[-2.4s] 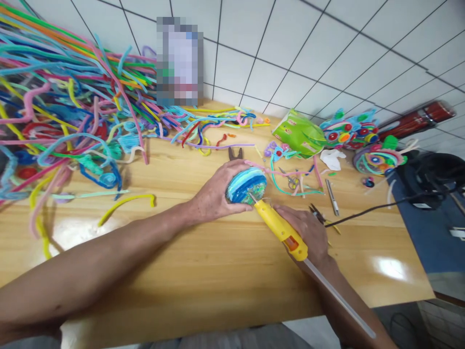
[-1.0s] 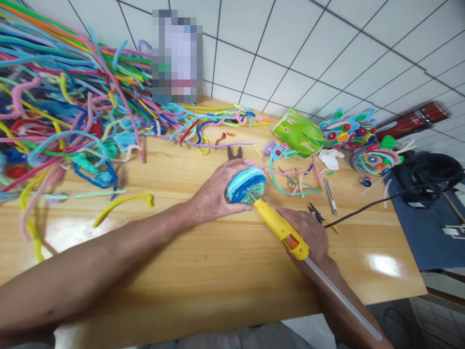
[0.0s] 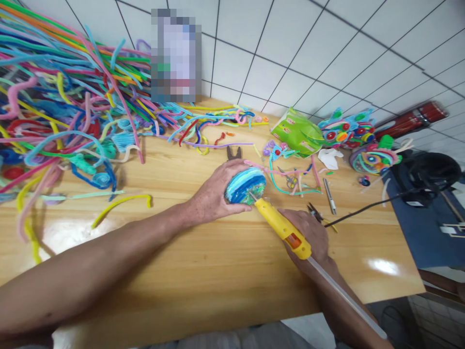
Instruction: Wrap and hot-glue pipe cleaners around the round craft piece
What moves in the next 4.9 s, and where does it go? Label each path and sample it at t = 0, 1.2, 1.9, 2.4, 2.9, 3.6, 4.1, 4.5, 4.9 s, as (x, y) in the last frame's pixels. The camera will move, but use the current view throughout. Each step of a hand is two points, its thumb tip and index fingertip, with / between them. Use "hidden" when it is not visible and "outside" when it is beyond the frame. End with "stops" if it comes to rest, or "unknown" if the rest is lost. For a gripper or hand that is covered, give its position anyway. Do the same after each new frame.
yellow hot glue gun: (283, 229) (285, 228) (284, 228) (285, 227) (285, 228) (288, 227) (435, 216) (373, 204) (364, 207)
right hand: (282, 224)/(276, 212) (282, 225)/(274, 211) (281, 227)/(273, 211) (283, 226)/(273, 213) (283, 228)/(274, 214) (282, 225)/(275, 210) (364, 204)/(358, 197) (343, 199)/(342, 200) unknown

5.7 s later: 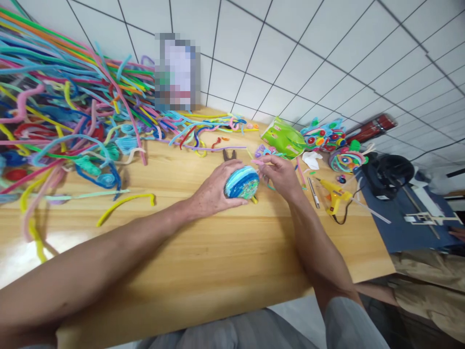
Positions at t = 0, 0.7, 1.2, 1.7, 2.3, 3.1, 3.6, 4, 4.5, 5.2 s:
pink pipe cleaner: (264, 164) (279, 162) (283, 150) (284, 146) (289, 136) (273, 137) (269, 138) (271, 138) (269, 135) (270, 134)
right hand: (256, 164)/(255, 167) (276, 160)/(272, 158) (262, 172)/(263, 169) (256, 172)/(256, 171) (255, 173)/(255, 171) (251, 182)/(254, 182) (252, 183)/(254, 183) (250, 184)/(253, 183) stops

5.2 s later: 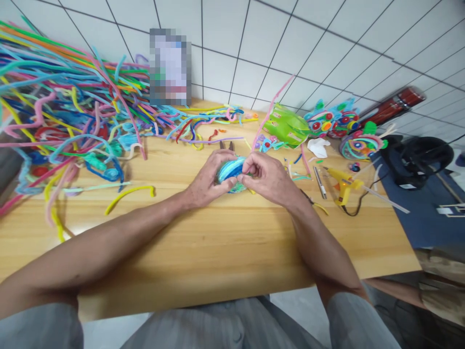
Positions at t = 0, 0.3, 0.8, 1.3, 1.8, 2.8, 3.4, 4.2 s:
pink pipe cleaner: (264, 120) (264, 120) (269, 137) (251, 169) (254, 151) (261, 143) (262, 149) (255, 163)
right hand: (242, 177)/(247, 174) (243, 178)/(246, 175) (237, 179)/(245, 154) (239, 178)/(248, 168) (238, 176)/(249, 165) (241, 173)/(247, 164) (243, 174)/(247, 167) (240, 175)/(248, 170)

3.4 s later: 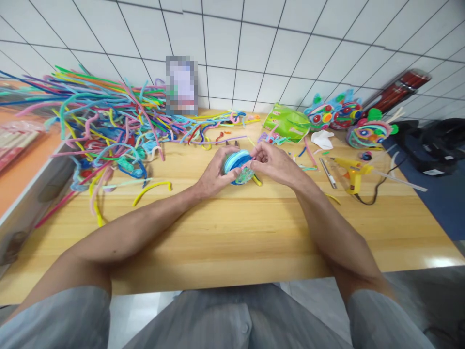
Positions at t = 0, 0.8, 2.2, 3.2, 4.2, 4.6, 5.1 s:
pink pipe cleaner: (263, 140) (258, 154) (248, 160) (245, 161) (249, 161) (248, 161) (257, 131)

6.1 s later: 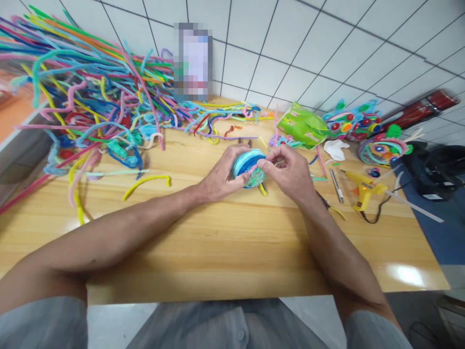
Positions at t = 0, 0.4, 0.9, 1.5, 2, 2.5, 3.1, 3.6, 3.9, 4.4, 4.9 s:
pink pipe cleaner: (276, 132) (276, 131) (284, 132) (283, 131) (285, 121) (283, 134) (275, 152) (263, 170) (263, 169) (276, 147) (281, 144)
right hand: (258, 161)/(267, 163) (257, 163)/(266, 165) (261, 164)/(267, 166) (260, 162)/(267, 165) (260, 165)/(265, 168) (262, 166)/(266, 167) (263, 171)/(267, 178) (259, 169)/(267, 172) stops

